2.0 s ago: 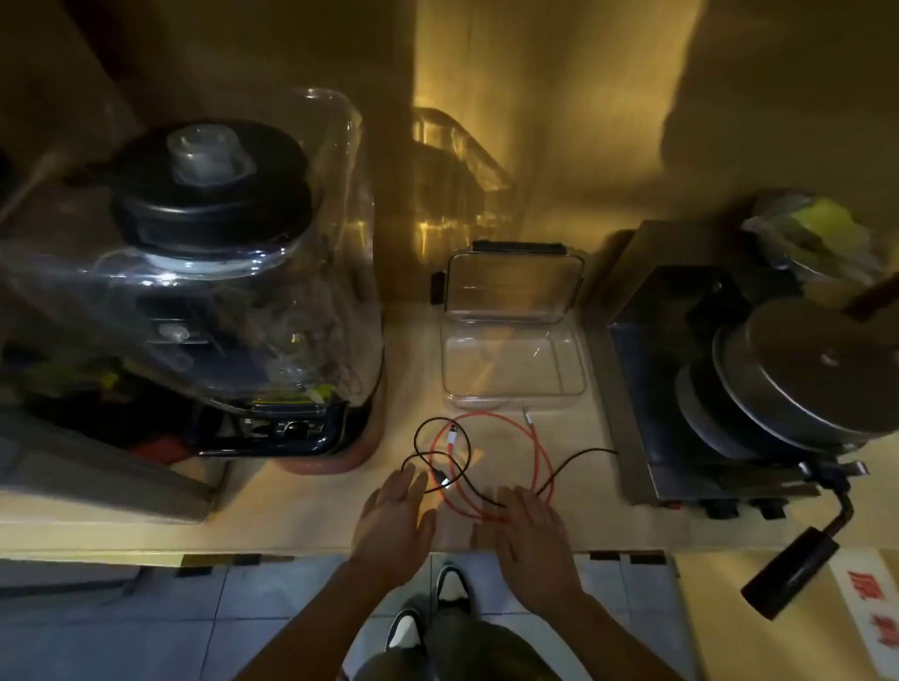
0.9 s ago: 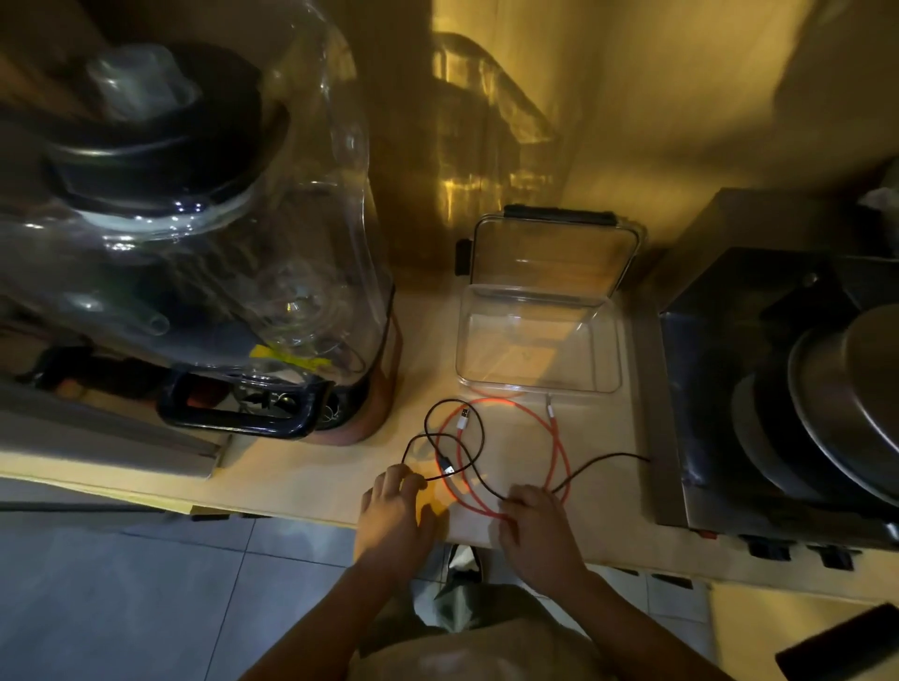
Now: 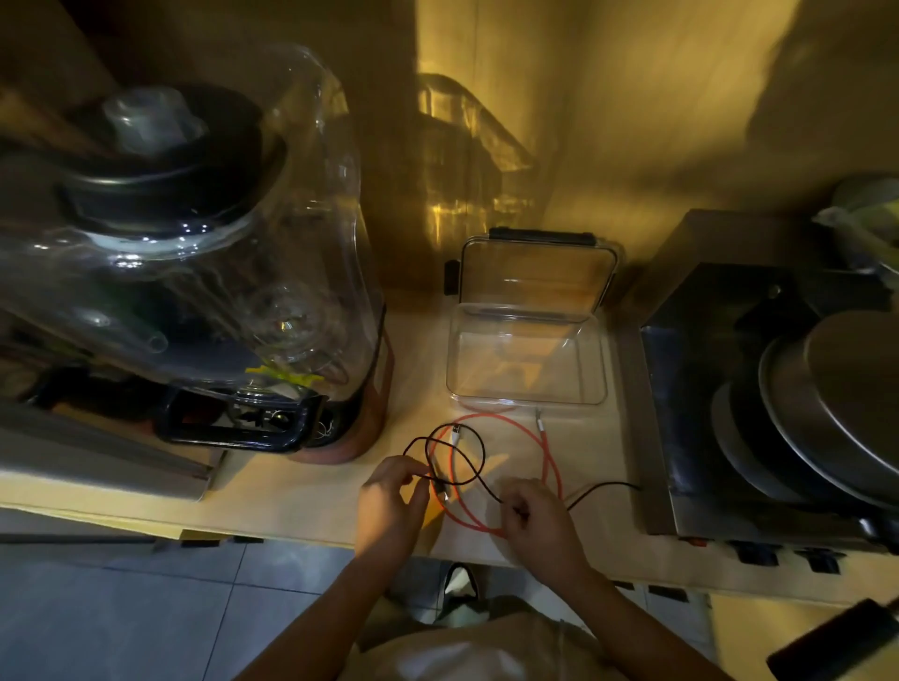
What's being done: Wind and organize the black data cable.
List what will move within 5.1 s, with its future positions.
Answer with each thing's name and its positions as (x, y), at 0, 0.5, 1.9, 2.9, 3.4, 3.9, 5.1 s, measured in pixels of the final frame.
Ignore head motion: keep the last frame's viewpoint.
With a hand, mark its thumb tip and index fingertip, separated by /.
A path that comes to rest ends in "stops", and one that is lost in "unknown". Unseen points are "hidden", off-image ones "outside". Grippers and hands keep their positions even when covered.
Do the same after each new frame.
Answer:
black data cable: (475, 473) (490, 423) (553, 378) (521, 438) (520, 497) (518, 493) (556, 430)
left hand: (424, 486)/(431, 473) (479, 462)/(488, 449) (445, 456)/(462, 453) (417, 414)/(431, 435) (466, 410)/(490, 403) (502, 459)/(523, 449) (511, 430)/(478, 482)
right hand: (507, 508)/(501, 508) (486, 468)/(475, 469) (668, 391)/(640, 372) (566, 445)/(547, 442) (495, 504)/(489, 517) (505, 496)/(498, 513) (675, 402)/(646, 396)

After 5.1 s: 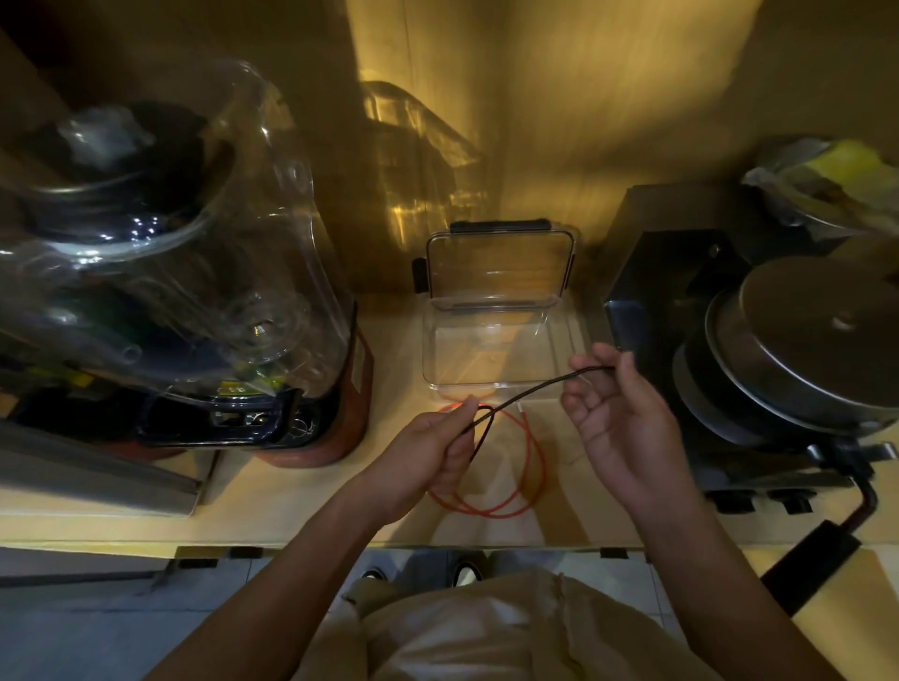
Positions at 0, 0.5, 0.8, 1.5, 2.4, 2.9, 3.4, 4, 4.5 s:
black data cable: (520, 395) (507, 382) (497, 392) (463, 428) (470, 464) (495, 431) (514, 430) (486, 362) (465, 454)
left hand: (475, 399)/(448, 449) (448, 393)/(428, 436) (455, 403)/(454, 443) (408, 377)/(383, 438) (463, 418)/(483, 441) (476, 414)/(467, 498) (493, 440)/(461, 507) (436, 366)/(430, 395) (398, 343)/(433, 315)
right hand: (620, 352)/(592, 348) (629, 351)/(619, 334) (608, 366)/(591, 358) (488, 419)/(470, 430) (522, 410)/(501, 398) (617, 356)/(605, 342) (634, 345)/(628, 328) (607, 353)/(598, 338) (505, 434)/(488, 444)

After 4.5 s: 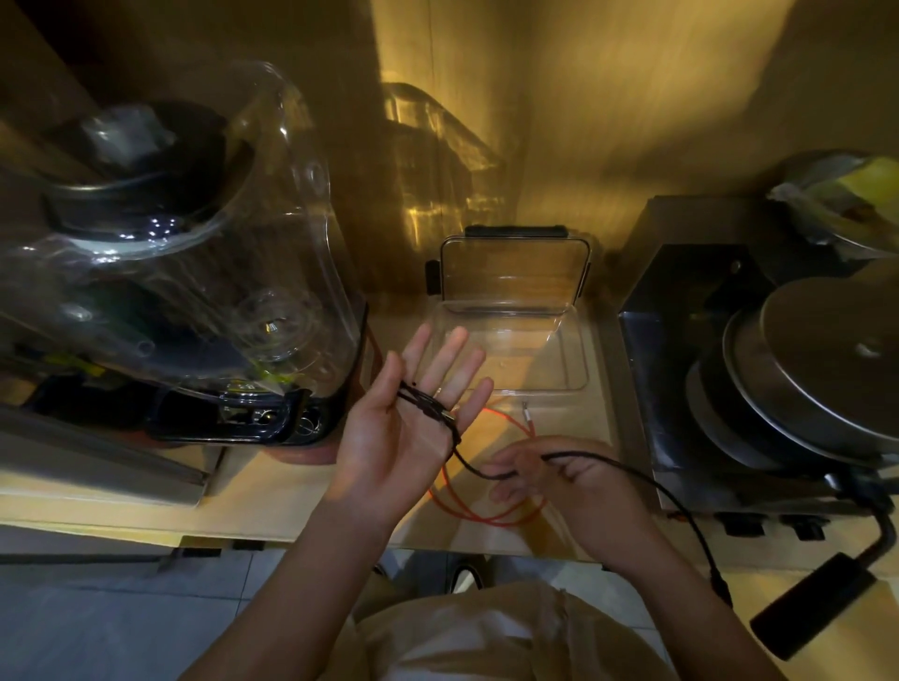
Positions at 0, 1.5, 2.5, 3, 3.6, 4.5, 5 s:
black data cable: (471, 466) (480, 413) (462, 463) (467, 476) (428, 454) (457, 461) (462, 440)
left hand: (408, 350)/(444, 324) (470, 404)/(434, 469) (458, 404)/(503, 410) (477, 426)/(517, 442) (499, 427)/(518, 444) (454, 402)/(464, 441) (458, 399)/(491, 418)
right hand: (511, 448)/(494, 457) (572, 407)/(550, 405) (483, 482)/(506, 484) (488, 472)/(476, 457) (473, 475)/(476, 484) (456, 484)/(481, 499) (472, 457)/(471, 475)

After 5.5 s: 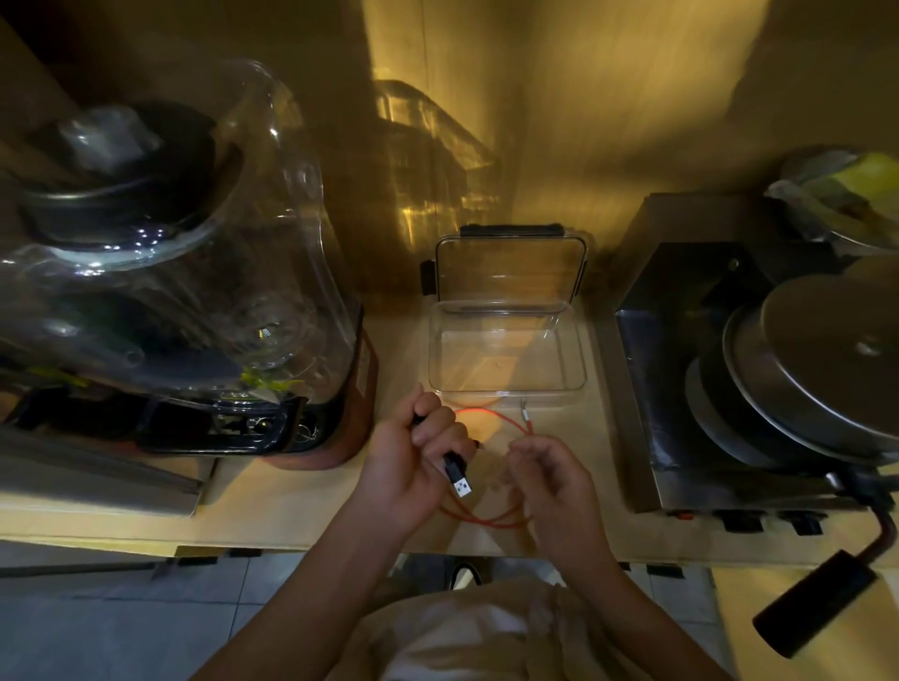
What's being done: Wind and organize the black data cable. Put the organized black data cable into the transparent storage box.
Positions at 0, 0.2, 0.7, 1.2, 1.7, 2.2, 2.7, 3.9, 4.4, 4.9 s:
black data cable: (449, 461) (452, 474) (449, 473) (465, 465) (476, 465) (518, 441) (512, 442) (493, 366) (485, 348) (476, 347)
left hand: (428, 386)/(426, 414) (458, 396)/(448, 424) (442, 403)/(450, 422) (475, 420)/(518, 441) (471, 424)/(520, 439) (492, 455)/(498, 462) (497, 443)/(519, 443) (467, 350)/(478, 368) (460, 339)/(474, 339) (462, 335)/(472, 345)
right hand: (505, 453)/(507, 450) (489, 462)/(501, 409) (477, 514)/(481, 517) (478, 491)/(470, 483) (471, 480)/(470, 492) (537, 442)/(536, 460) (536, 433)/(536, 459) (516, 349)/(505, 368) (508, 349)/(497, 350) (497, 343)/(484, 339)

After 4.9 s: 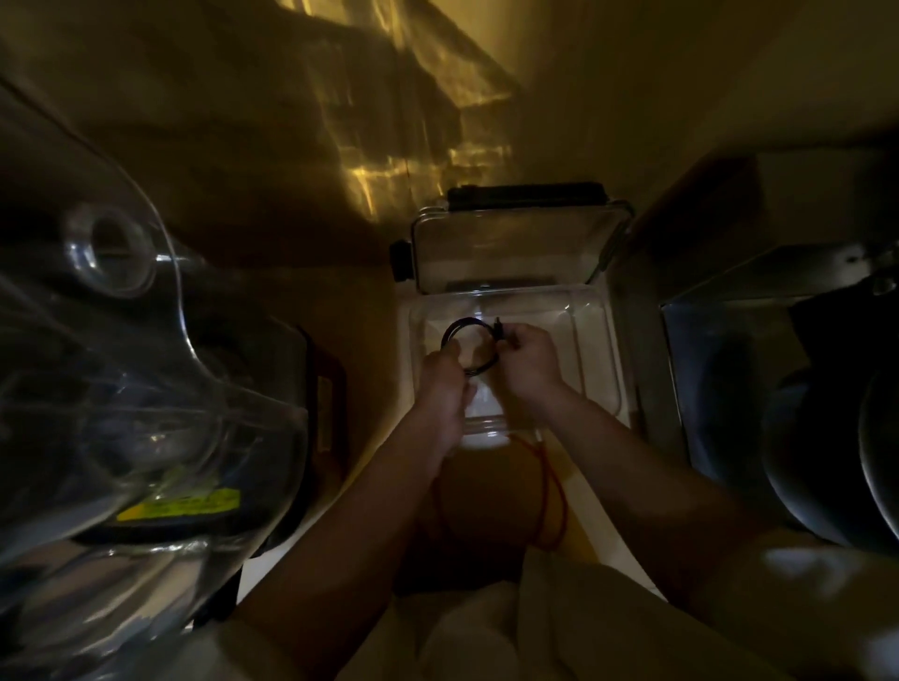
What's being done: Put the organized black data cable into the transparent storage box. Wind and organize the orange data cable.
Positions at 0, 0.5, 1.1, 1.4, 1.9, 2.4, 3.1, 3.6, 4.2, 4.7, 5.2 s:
black data cable: (471, 345) (456, 339) (449, 341) stops
orange data cable: (503, 498) (503, 498) (503, 498) (503, 498) (503, 498) (503, 498) (503, 498) (503, 498) (488, 508) (496, 524) (507, 555)
left hand: (455, 344)/(467, 350) (437, 324)/(441, 338) (442, 345)/(454, 354) (445, 346)/(449, 353) (435, 372)/(462, 379) (422, 473)/(450, 477) (443, 549)/(449, 564) (456, 588)/(457, 566) (444, 587)/(453, 579) (456, 622)/(468, 596) (433, 618)/(440, 628)
right hand: (501, 346)/(482, 339) (483, 355)/(465, 351) (486, 348)/(468, 351) (494, 350)/(483, 337) (517, 364)/(502, 365) (558, 457)/(541, 444) (539, 568)/(530, 564) (523, 590)/(516, 575) (525, 585)/(522, 562) (534, 557)/(540, 522) (567, 551)/(569, 544)

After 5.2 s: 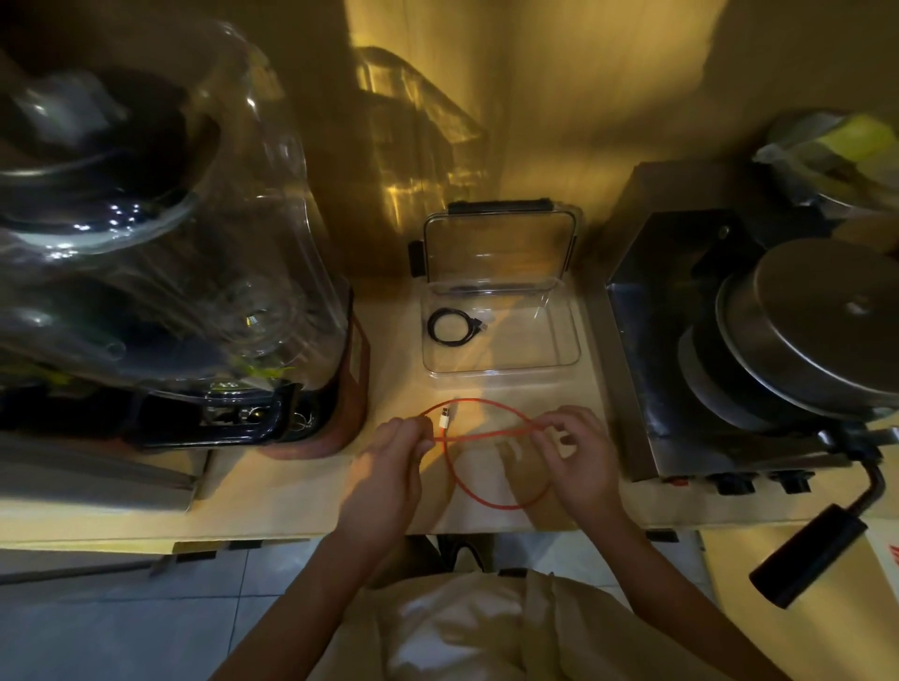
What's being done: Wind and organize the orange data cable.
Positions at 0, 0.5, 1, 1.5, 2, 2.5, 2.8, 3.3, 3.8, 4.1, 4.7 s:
orange data cable: (489, 447) (499, 418) (504, 424) (499, 422) (491, 412) (481, 413) (478, 411) (475, 407) (456, 419) (441, 433) (410, 450)
left hand: (426, 439)/(431, 448) (441, 373)/(446, 380) (428, 371)/(471, 425) (438, 412)/(444, 431) (436, 406)/(450, 407) (424, 393)/(443, 412) (418, 387)/(452, 401) (416, 376)/(450, 403) (412, 364)/(424, 396) (414, 356)/(414, 393) (382, 347)/(384, 387)
right hand: (533, 433)/(534, 425) (555, 387)/(550, 396) (575, 377)/(565, 387) (583, 381)/(571, 382) (525, 409)/(522, 404) (502, 423)/(501, 419) (479, 445)/(486, 441) (465, 456)/(465, 451) (456, 481)/(451, 513) (478, 484)/(470, 506) (542, 462)/(572, 491)

